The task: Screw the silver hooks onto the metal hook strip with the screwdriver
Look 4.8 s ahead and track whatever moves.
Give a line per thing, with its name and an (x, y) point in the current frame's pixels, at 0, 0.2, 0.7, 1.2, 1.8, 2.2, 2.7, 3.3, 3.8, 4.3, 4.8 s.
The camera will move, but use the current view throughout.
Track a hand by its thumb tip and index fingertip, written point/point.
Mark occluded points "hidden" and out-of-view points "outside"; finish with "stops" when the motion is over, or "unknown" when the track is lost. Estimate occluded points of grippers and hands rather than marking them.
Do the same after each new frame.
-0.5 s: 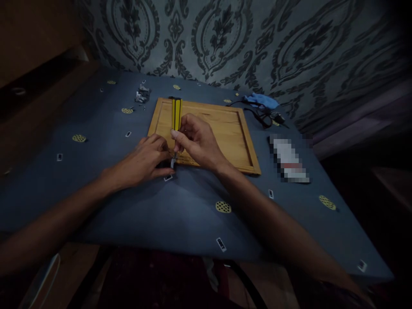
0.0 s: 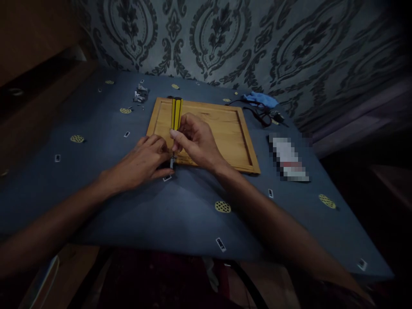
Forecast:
right hand: (162, 129)/(177, 132) (161, 130)/(175, 132) (160, 138)/(175, 143) (157, 134)/(171, 138) (162, 131)/(177, 136) (162, 133)/(174, 136) (163, 139)/(174, 140) (158, 133)/(177, 135) (159, 127)/(179, 133) (164, 130)/(180, 134) (158, 135)/(175, 138)

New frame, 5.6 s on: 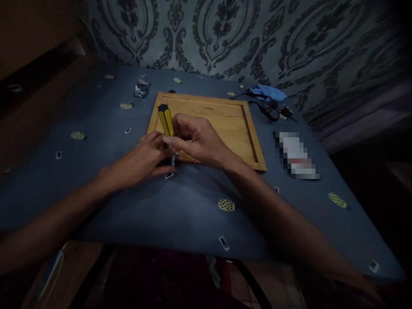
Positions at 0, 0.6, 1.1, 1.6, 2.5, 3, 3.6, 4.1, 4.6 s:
yellow and black screwdriver: (169, 130) (173, 127) (176, 125) (174, 124) (178, 121) (180, 122) (181, 122) (178, 123) (177, 123)

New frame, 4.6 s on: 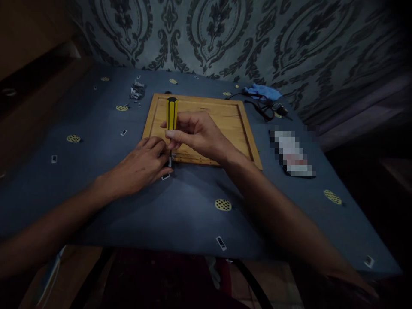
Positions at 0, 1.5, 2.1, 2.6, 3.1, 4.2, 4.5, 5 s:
right hand: (159, 134)/(167, 135) (159, 127)/(173, 129) (161, 137)/(166, 136) (158, 137)/(169, 136) unknown

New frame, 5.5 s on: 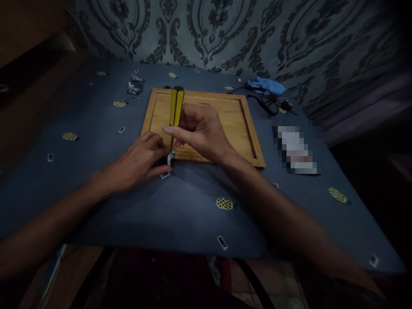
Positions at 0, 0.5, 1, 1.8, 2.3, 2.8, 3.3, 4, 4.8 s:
yellow and black screwdriver: (177, 120) (179, 117) (177, 125) (176, 134) (180, 136) stops

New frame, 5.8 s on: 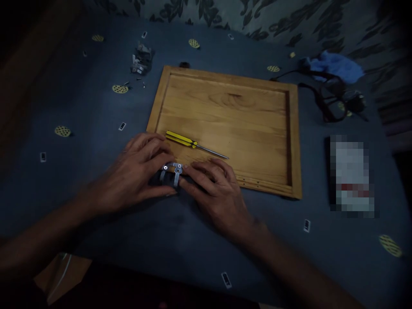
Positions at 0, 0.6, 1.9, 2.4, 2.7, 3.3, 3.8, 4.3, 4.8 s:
left hand: (177, 187)/(177, 163) (177, 185)/(180, 165) (177, 185)/(179, 166) (177, 184)/(180, 167) (176, 184)/(179, 167) (178, 187)/(180, 164) (118, 98)/(123, 100) (157, 190)/(165, 151) (165, 189)/(168, 166)

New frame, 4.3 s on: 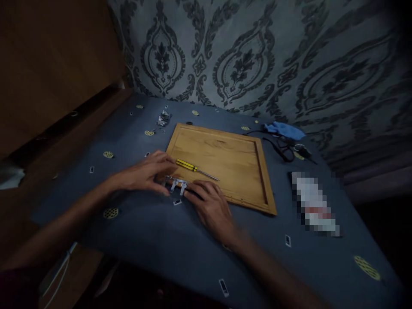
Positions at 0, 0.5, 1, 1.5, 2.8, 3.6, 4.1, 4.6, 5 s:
left hand: (172, 193)/(178, 170) (175, 197)/(179, 181) (175, 198)/(177, 180) (183, 200)/(185, 179) (184, 194)/(186, 183) (170, 163)/(170, 156) (151, 119)/(148, 116) unknown

